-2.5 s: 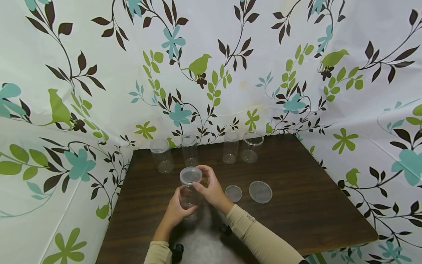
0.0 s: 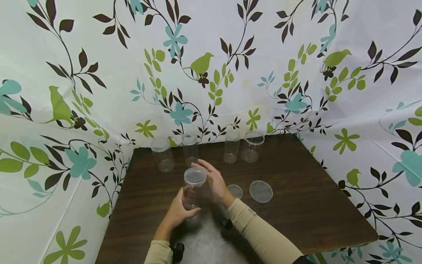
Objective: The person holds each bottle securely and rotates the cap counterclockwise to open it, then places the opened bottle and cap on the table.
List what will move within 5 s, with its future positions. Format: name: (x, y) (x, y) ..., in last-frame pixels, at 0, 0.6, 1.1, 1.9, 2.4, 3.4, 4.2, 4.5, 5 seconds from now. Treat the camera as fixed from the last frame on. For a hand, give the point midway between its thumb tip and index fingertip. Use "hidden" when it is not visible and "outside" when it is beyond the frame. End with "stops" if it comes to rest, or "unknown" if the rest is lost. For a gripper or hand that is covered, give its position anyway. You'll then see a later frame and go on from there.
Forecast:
small translucent round lid: (195, 176) (191, 175) (195, 178) (192, 173) (193, 174) (193, 173) (195, 176) (198, 174) (212, 165)
right hand: (199, 166) (195, 174) (198, 169) (199, 171) (198, 173) (194, 175) (197, 174) (201, 171) (214, 162)

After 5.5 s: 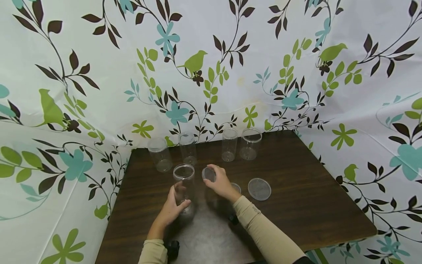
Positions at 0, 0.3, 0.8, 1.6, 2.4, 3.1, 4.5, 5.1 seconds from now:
tall clear plastic jar: (185, 192) (185, 188) (182, 176) (206, 154) (211, 149) (207, 146) stops
small translucent round lid: (209, 175) (209, 187) (212, 190) (215, 187) (214, 185) (214, 185) (209, 183) (209, 183)
tall clear plastic jar: (189, 150) (189, 150) (189, 150) (189, 150) (189, 150) (189, 150) (187, 157) (179, 183)
small translucent round lid: (187, 139) (187, 139) (187, 139) (187, 139) (187, 139) (187, 139) (186, 143) (179, 165)
left hand: (183, 194) (181, 191) (180, 182) (202, 160) (207, 156) (205, 157) (183, 152) (177, 178)
right hand: (203, 175) (204, 189) (206, 195) (207, 196) (208, 196) (207, 196) stops

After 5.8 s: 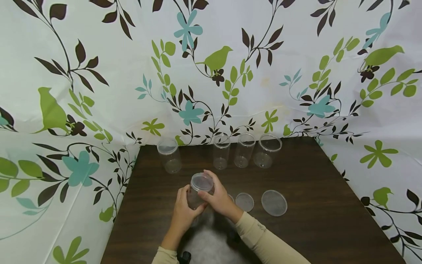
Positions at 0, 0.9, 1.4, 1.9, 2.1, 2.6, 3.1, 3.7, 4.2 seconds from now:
tall clear plastic jar: (196, 199) (203, 208) (200, 205) (194, 198) (195, 199) (199, 202) stops
left hand: (197, 197) (205, 202) (202, 200) (194, 195) (195, 195) (201, 201) (195, 198) (196, 198) (198, 200)

